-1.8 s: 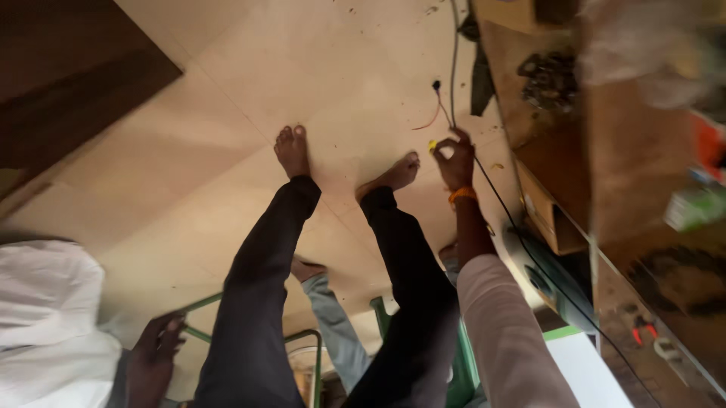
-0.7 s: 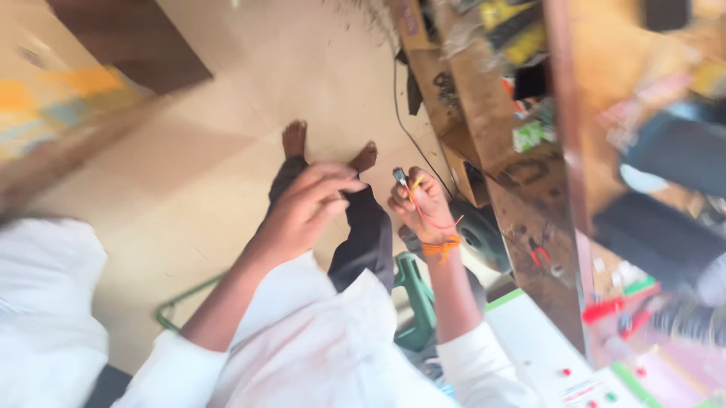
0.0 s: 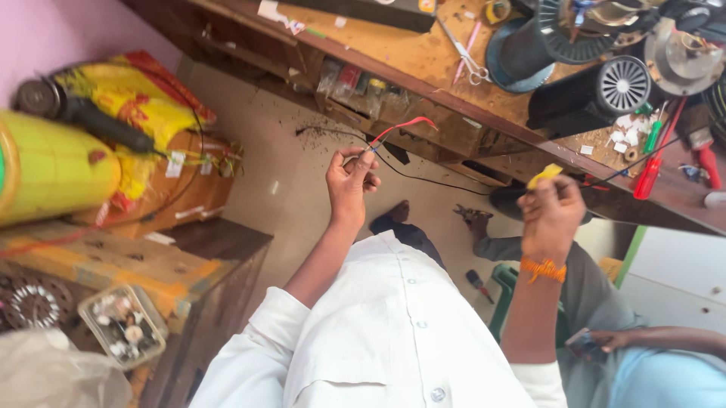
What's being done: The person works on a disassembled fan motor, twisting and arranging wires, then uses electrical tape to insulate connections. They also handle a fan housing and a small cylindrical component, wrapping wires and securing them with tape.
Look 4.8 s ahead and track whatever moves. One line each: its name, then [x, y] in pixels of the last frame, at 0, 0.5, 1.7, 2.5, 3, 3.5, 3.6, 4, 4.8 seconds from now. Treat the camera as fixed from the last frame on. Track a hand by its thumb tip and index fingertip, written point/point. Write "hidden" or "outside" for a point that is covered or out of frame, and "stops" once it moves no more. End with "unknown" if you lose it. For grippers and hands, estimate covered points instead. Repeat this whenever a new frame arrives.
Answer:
small black switch with red and black wires: [373, 147] [432, 123] [444, 97] [443, 100] [441, 102] [355, 76] [350, 80] [376, 92] [382, 94]
piece of yellow tape: [544, 176] [443, 148] [449, 125] [452, 124] [445, 127] hidden hidden hidden [487, 54]
left hand: [370, 157]/[364, 154] [440, 112]/[436, 110] [448, 83]/[445, 70] [447, 85]/[441, 72] [442, 84]/[439, 72] [351, 58]/[344, 60] [344, 64]/[339, 67] [363, 76]/[362, 78] [384, 75]/[382, 78]
right hand: [536, 179]/[541, 177] [464, 132]/[464, 130] [460, 92]/[460, 93] [464, 91]/[464, 93] [453, 106]/[453, 108] [476, 79]/[474, 75] [483, 60]/[478, 51] [480, 35]/[484, 38] [478, 26]/[483, 27]

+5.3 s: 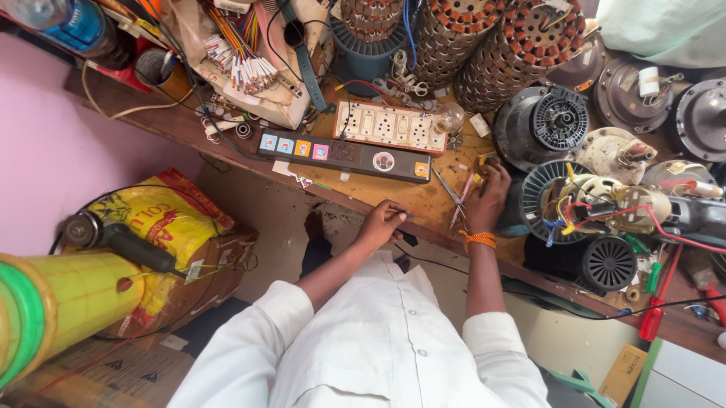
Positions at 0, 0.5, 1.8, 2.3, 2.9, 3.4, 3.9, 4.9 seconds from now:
small black switch with red and black wires: [399, 212] [396, 202] [382, 202] [382, 202] [382, 202] [406, 217] [426, 213] [435, 206]
small white insulating sleeve: hidden hidden hidden [383, 88] [313, 196] [304, 196] [407, 168] [383, 155]
left hand: [404, 216]/[401, 212] [393, 203]/[389, 185] [382, 94]/[384, 97] [379, 87]/[378, 85] [313, 204]/[304, 178] [303, 193]/[309, 190] [394, 176]/[403, 173] [379, 156]/[387, 138]
right hand: [483, 184]/[483, 171] [440, 213]/[435, 209] [447, 195]/[445, 193] [446, 213]/[443, 211] [433, 200]/[439, 188] [440, 184]/[445, 183] [426, 195]/[432, 181] [421, 187]/[425, 186]

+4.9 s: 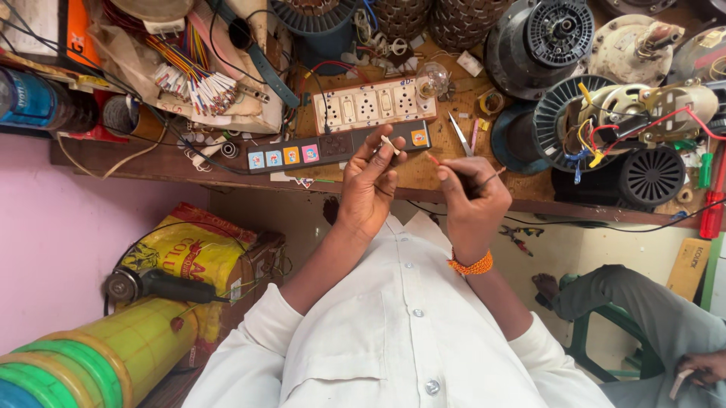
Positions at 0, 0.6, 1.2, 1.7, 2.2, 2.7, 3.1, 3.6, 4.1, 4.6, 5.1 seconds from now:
small black switch with red and black wires: [459, 177] [452, 179] [441, 164] [434, 167] [429, 186] [424, 190] [443, 184] [443, 168] [445, 176] [469, 176] [441, 191]
small white insulating sleeve: [390, 145] [410, 150] [400, 148] [403, 147] [405, 153] [393, 146] [406, 153] [411, 153] [412, 155] [443, 178] [432, 194]
left hand: [387, 148]/[389, 125] [402, 151]/[408, 135] [404, 153]/[403, 142] [410, 154]/[410, 147] [413, 155]/[409, 145] [393, 148]/[386, 134] [386, 148]/[401, 139] [398, 151]/[408, 143] [399, 153]/[403, 145] [432, 183]/[433, 172] [425, 194]/[426, 187]
right hand: [441, 169]/[445, 166] [437, 170]/[442, 173] [431, 163]/[435, 150] [433, 170]/[449, 133] [440, 174]/[437, 161] [437, 175]/[418, 161] [453, 177]/[434, 168] [455, 169]/[443, 157] [454, 191]/[451, 173] [470, 190]/[471, 178] [446, 206]/[451, 193]

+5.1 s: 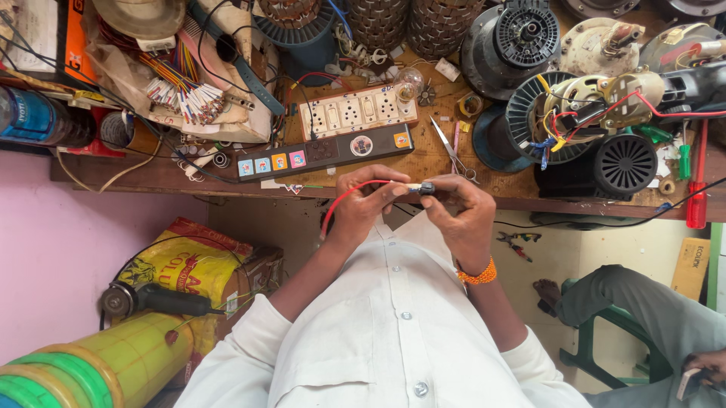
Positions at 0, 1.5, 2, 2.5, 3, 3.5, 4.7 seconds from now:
left hand: [404, 187]/[405, 181] [398, 198]/[393, 192] [400, 197]/[399, 185] [406, 195]/[403, 181] [401, 194]/[396, 185] [391, 194]/[380, 166] [401, 195]/[403, 188]

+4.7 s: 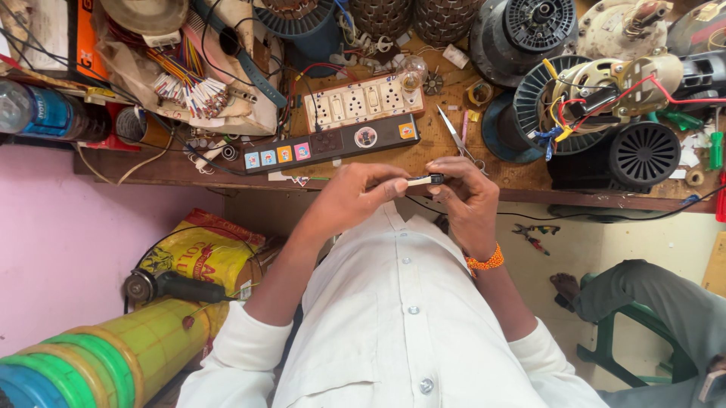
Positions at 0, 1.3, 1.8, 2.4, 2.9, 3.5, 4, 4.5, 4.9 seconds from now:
small black switch with red and black wires: [436, 179] [455, 189] [433, 191] [353, 156] [313, 163] [432, 137] [443, 107] [463, 138] [468, 163]
piece of yellow tape: [473, 116] [473, 116] [473, 116] [473, 116] [480, 114] [445, 123] [441, 133] [452, 160] [450, 152]
small white insulating sleeve: [419, 181] [436, 186] [421, 189] [342, 163] [305, 174] [418, 146] [434, 119] [448, 142] [449, 164]
left hand: [403, 185]/[406, 179] [419, 190]/[421, 179] [409, 194]/[413, 184] [333, 176]/[336, 175] [300, 186]/[311, 187] [402, 158]/[414, 154] [431, 133]/[437, 131] [433, 150]/[441, 144] [433, 168]/[438, 154]
right hand: [430, 185]/[433, 169] [435, 203]/[441, 177] [425, 191]/[426, 182] [481, 122]/[488, 120] [479, 118]/[487, 116] [453, 131]/[458, 127] [453, 139]/[456, 138] [520, 150]/[497, 145] [451, 162]/[450, 156]

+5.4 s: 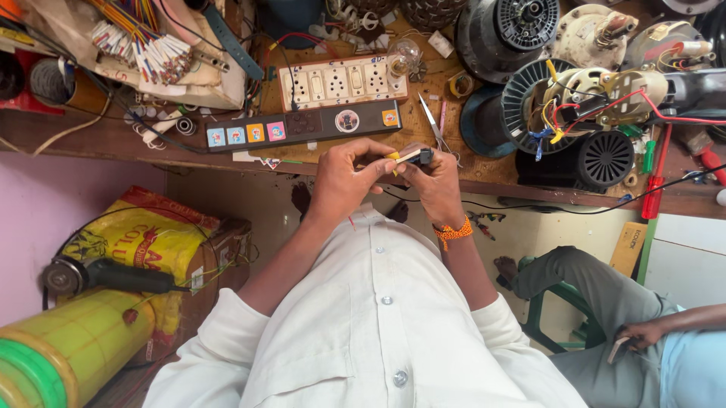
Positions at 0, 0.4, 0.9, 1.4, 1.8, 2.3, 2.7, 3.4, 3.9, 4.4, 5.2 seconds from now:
small black switch with red and black wires: [424, 155] [420, 162] [421, 167] [414, 172] [405, 180] [393, 180] [393, 189] [390, 177] [388, 181] [400, 177] [385, 182]
piece of yellow tape: [392, 156] [392, 161] [398, 180] [400, 179] [400, 193] [384, 192] [386, 185] [365, 169] [372, 170] [376, 173] [374, 195]
small white insulating sleeve: [407, 156] [404, 160] [406, 166] hidden hidden hidden hidden [377, 174] [383, 175] [389, 175] hidden
left hand: [390, 163]/[393, 150] [384, 165]/[389, 156] [390, 169]/[392, 163] [394, 164]/[395, 167] [395, 183]/[397, 169] [380, 182]/[383, 175] [375, 199]/[379, 176] [364, 173]/[358, 172] [373, 166]/[369, 167] [371, 176]/[366, 174] [374, 182]/[371, 188]
right hand: [395, 164]/[395, 162] [393, 166]/[390, 167] [406, 174]/[410, 155] [412, 174]/[416, 167] [404, 181]/[408, 176] [395, 179]/[395, 179] [395, 173]/[392, 178] [372, 180]/[377, 170] [377, 179]/[384, 173] [381, 177]/[385, 179] [385, 177]/[388, 177]

